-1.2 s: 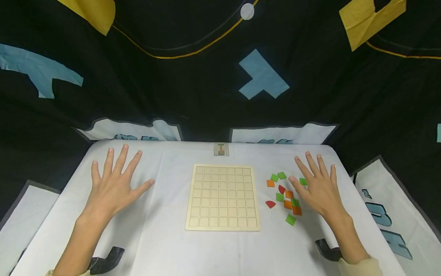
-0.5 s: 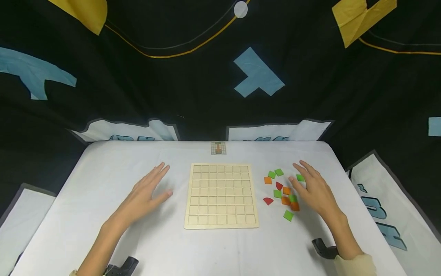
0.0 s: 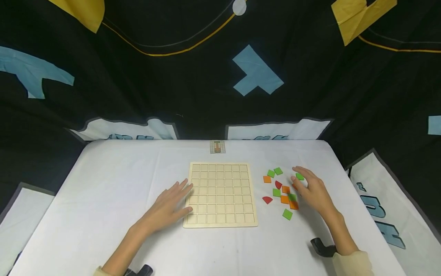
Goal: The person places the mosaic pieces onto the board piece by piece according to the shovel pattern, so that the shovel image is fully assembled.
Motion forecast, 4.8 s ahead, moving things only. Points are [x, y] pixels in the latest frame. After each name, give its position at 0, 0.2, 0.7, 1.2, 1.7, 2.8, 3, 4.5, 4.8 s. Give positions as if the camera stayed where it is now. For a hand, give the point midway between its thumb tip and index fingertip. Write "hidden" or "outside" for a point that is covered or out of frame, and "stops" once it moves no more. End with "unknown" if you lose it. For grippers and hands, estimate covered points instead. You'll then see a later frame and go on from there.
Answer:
green square tile: [278, 171] [278, 171] [278, 171] [278, 171] [278, 171] [243, 165] [237, 165] [228, 167] [228, 167]
right hand: [286, 173] [285, 173] [280, 172] [274, 171] [273, 171] [238, 165] [233, 165] [224, 167] [228, 165]

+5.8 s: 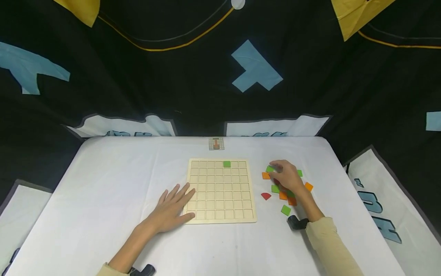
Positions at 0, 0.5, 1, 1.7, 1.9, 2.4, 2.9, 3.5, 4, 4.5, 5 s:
green square tile: [270, 169] [270, 170] [270, 168] [251, 160] [244, 159] [227, 160] [221, 163] stops
right hand: [264, 168] [265, 169] [264, 169] [246, 160] [240, 159] [223, 159] [216, 162] [215, 163] [215, 163] [228, 161] [253, 162]

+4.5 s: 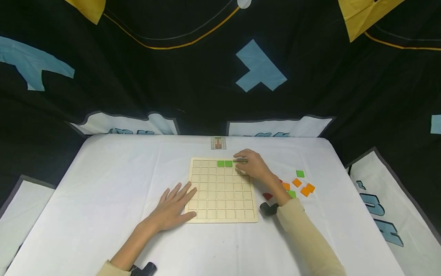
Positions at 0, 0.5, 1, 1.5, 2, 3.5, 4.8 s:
green square tile: [300, 174] [300, 174] [300, 174] [300, 174] [300, 172] [238, 160] [214, 163]
right hand: [230, 161] [255, 162] [281, 167] [295, 171] [294, 173] [232, 160] [209, 163]

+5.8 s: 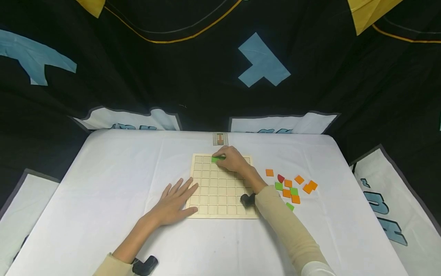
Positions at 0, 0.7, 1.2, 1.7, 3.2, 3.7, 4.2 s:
orange square tile: [269, 172] [269, 172] [269, 172] hidden [269, 173] [258, 165] [238, 163]
right hand: [210, 159] [210, 159] [216, 157] [240, 158] [263, 172] [252, 164] [233, 162]

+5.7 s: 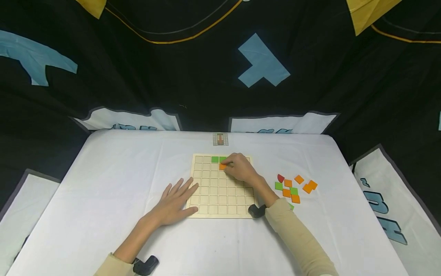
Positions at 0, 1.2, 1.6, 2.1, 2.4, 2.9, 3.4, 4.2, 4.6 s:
orange square tile: [299, 179] [299, 179] [299, 179] [299, 179] [299, 179] [299, 179] [299, 179] [276, 168] [258, 166]
right hand: [218, 166] [242, 168] [263, 170] [290, 174] [295, 177] [294, 179] [293, 178] [270, 168] [253, 165]

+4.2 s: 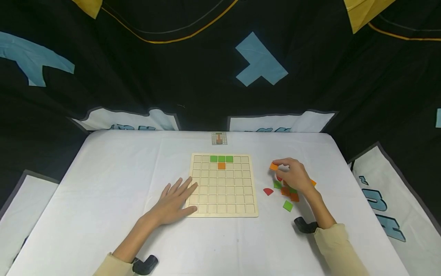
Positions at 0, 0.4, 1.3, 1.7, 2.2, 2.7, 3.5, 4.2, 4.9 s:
orange square tile: [274, 166] [257, 165] [226, 172] [224, 174] stops
right hand: [269, 167] [251, 164] [222, 170] [221, 173] [218, 173] [218, 173] [239, 169] [281, 170] [300, 182]

